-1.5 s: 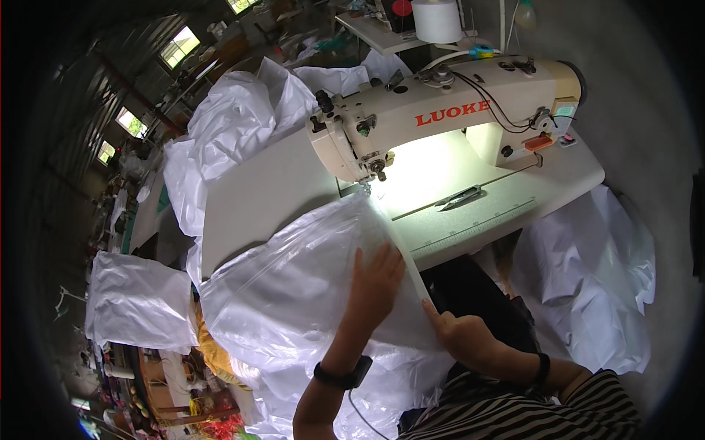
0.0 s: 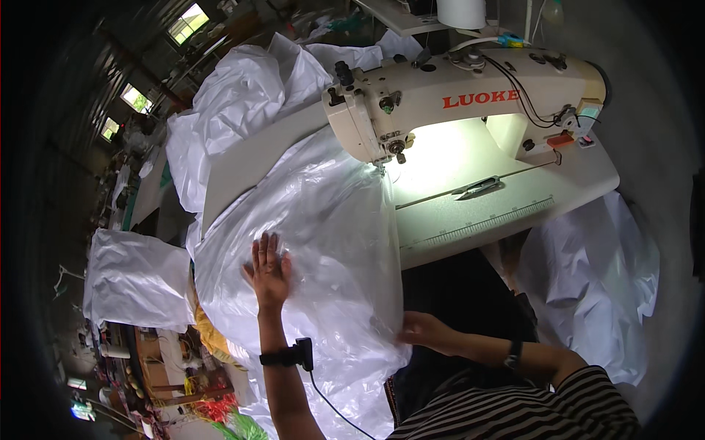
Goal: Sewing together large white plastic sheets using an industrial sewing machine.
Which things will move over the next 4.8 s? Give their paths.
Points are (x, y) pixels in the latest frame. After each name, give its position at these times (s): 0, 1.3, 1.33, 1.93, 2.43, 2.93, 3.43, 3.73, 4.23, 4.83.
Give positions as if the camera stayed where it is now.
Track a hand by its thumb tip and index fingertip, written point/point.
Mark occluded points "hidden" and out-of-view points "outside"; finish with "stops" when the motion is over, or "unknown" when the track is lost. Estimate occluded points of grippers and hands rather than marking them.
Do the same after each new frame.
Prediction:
large white plastic sheet with clear layer: (314, 264) (331, 279) (333, 279) (333, 278) (328, 280) (310, 267) (303, 266) (305, 268) (325, 268) (325, 268)
left hand: (286, 257)/(273, 237) (310, 358)/(312, 358) (316, 357)/(319, 356) (361, 345)/(363, 339) (294, 397)/(289, 390) (244, 336)/(234, 332) (251, 302)/(245, 294) (244, 301)/(241, 295) (257, 319)/(258, 319) (377, 341)/(360, 333)
right hand: (403, 335)/(396, 313) (459, 339)/(455, 318) (460, 337)/(457, 312) (464, 328)/(461, 297) (450, 340)/(441, 308) (413, 267)/(407, 250) (401, 272)/(396, 250) (396, 328)/(390, 317) (441, 356)/(433, 339) (458, 331)/(439, 336)

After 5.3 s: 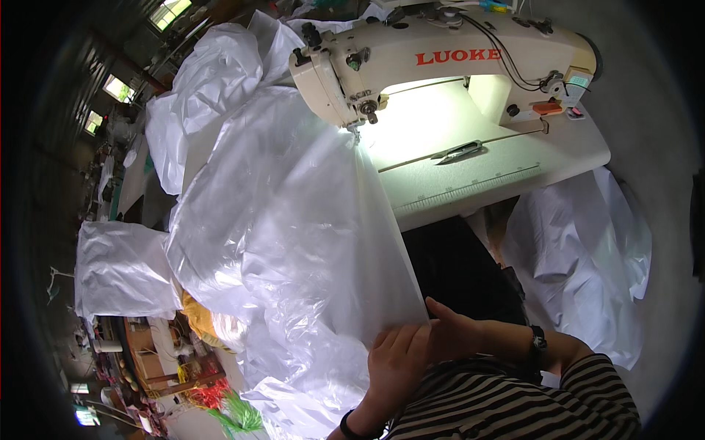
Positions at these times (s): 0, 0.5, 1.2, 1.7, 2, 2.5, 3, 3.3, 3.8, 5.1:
large white plastic sheet with clear layer: (300, 242) (296, 240) (288, 246) (283, 242) (278, 235) (275, 239) (274, 236) (273, 237) (273, 241) (259, 220)
left hand: (427, 341)/(427, 329) (342, 331)/(341, 328) (268, 344)/(265, 343) (256, 302)/(261, 305) (266, 299)/(271, 304) (233, 300)/(231, 301) (339, 295)/(320, 281) (362, 299)/(348, 288) (359, 310)/(365, 305) (382, 269)/(375, 267)
right hand: (427, 301)/(398, 333) (449, 297)/(435, 259) (416, 285)/(398, 252) (385, 205)/(377, 177) (386, 218)/(385, 196) (374, 297)/(370, 286) (372, 278)/(364, 276) (380, 282)/(375, 284) (392, 303)/(371, 285) (392, 243)/(386, 234)

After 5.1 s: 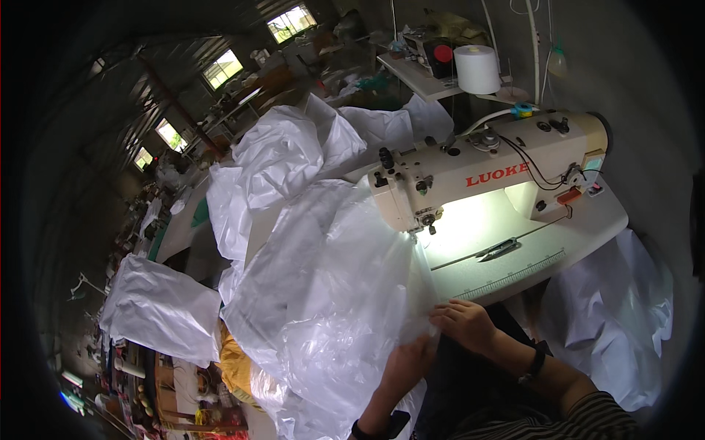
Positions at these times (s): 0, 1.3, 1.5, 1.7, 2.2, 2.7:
large white plastic sheet with clear layer: (328, 302) (316, 306) (305, 306) (309, 311) (314, 313) (294, 326)
metal thread snips: (498, 250) (500, 240) (501, 245) (504, 242) (413, 264) (461, 264)
left hand: (431, 348)/(425, 347) (389, 270)/(384, 257) (373, 294)/(367, 278) (382, 329)/(377, 315) (387, 360)/(383, 355) outside
right hand: (440, 327)/(436, 320) (494, 247)/(493, 237) (498, 249)/(498, 240) (502, 244)/(505, 244) (427, 271)/(427, 264) (395, 288)/(370, 271)

